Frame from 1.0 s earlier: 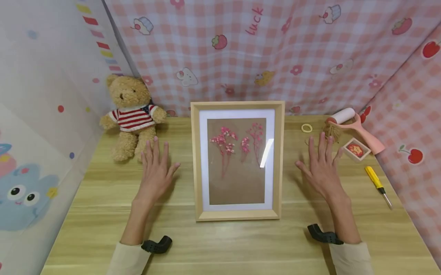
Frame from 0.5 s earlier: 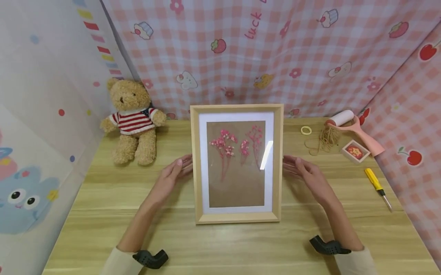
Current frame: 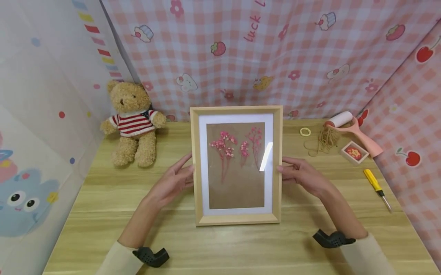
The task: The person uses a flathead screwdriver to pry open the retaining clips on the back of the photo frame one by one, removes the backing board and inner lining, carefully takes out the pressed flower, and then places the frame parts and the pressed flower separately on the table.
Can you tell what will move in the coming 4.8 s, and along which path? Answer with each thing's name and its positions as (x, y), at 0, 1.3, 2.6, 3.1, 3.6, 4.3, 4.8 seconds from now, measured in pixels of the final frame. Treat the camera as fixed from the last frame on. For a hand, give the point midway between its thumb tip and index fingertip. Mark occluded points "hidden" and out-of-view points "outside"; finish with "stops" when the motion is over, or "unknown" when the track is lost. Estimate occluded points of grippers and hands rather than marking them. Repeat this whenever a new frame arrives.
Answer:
wooden photo frame: (236, 166) (238, 146) (239, 145) (246, 156) (241, 171) (239, 184) (237, 184)
left hand: (194, 158) (190, 148) (193, 152) (199, 150) (181, 153) (190, 166) (198, 167)
right hand: (272, 162) (277, 157) (276, 158) (276, 153) (279, 165) (274, 166) (266, 167)

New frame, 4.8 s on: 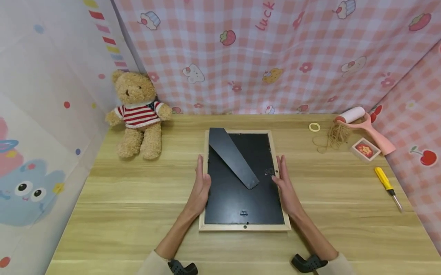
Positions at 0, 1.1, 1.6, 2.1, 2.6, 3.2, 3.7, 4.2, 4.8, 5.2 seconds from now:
yellow-handled screwdriver: (388, 187) hidden hidden (363, 170) (304, 158) (263, 161) (235, 160) (228, 160) (222, 160) (227, 160)

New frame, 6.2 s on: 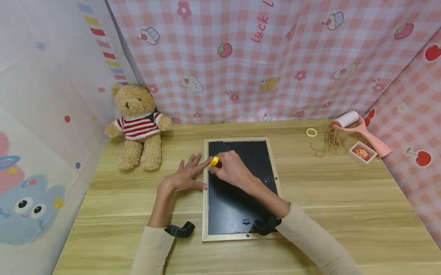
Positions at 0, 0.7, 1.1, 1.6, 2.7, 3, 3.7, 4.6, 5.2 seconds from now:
wooden photo frame: (243, 188) (243, 188) (243, 188) (243, 188) (244, 182) (246, 174) stops
yellow-handled screwdriver: (214, 163) (275, 152) (282, 145) (274, 137) (305, 156) (309, 166) (310, 191) (274, 164) (228, 169)
left hand: (210, 170) (210, 169) (209, 183) (212, 219) (190, 190) (196, 179) (203, 161) (202, 164) unknown
right hand: (210, 166) (261, 149) (272, 146) (264, 139) (293, 161) (297, 170) (298, 194) (269, 157) (225, 167)

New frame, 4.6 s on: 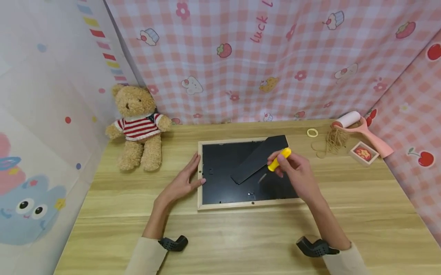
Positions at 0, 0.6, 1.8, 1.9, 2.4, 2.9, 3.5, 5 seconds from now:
wooden photo frame: (247, 172) (247, 172) (247, 172) (247, 172) (247, 172) (247, 172) (249, 171) (249, 187)
yellow-handled screwdriver: (274, 164) (228, 170) (215, 167) (217, 165) (208, 163) (203, 159) (254, 131) (285, 163)
right hand: (269, 157) (225, 168) (210, 168) (212, 167) (204, 167) (200, 164) (251, 136) (279, 171)

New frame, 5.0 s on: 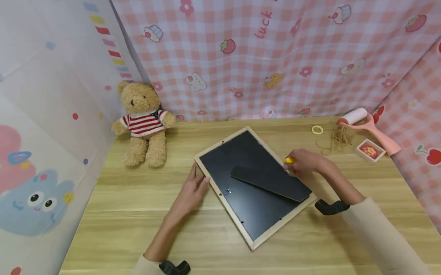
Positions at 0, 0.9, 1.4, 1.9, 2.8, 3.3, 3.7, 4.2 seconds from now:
yellow-handled screwdriver: (289, 160) (299, 168) (267, 138) (237, 147) (227, 143) (229, 144) (223, 141) (227, 141)
left hand: (207, 172) (213, 159) (214, 171) (215, 172) unknown
right hand: (283, 168) (288, 172) (264, 133) (234, 146) (222, 145) (225, 145) (218, 144) (222, 145)

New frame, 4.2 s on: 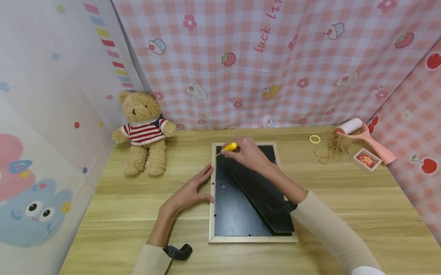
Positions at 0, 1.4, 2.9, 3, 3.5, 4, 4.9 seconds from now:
wooden photo frame: (249, 191) (249, 191) (249, 191) (249, 191) (249, 191) (250, 190) (242, 178)
yellow-handled screwdriver: (227, 149) (231, 214) (229, 208) (225, 207) (227, 197) (274, 141) (299, 153)
left hand: (214, 181) (212, 193) (212, 193) (212, 193) (213, 193) (219, 218) (195, 191)
right hand: (222, 153) (225, 213) (222, 207) (218, 207) (221, 198) (265, 141) (291, 158)

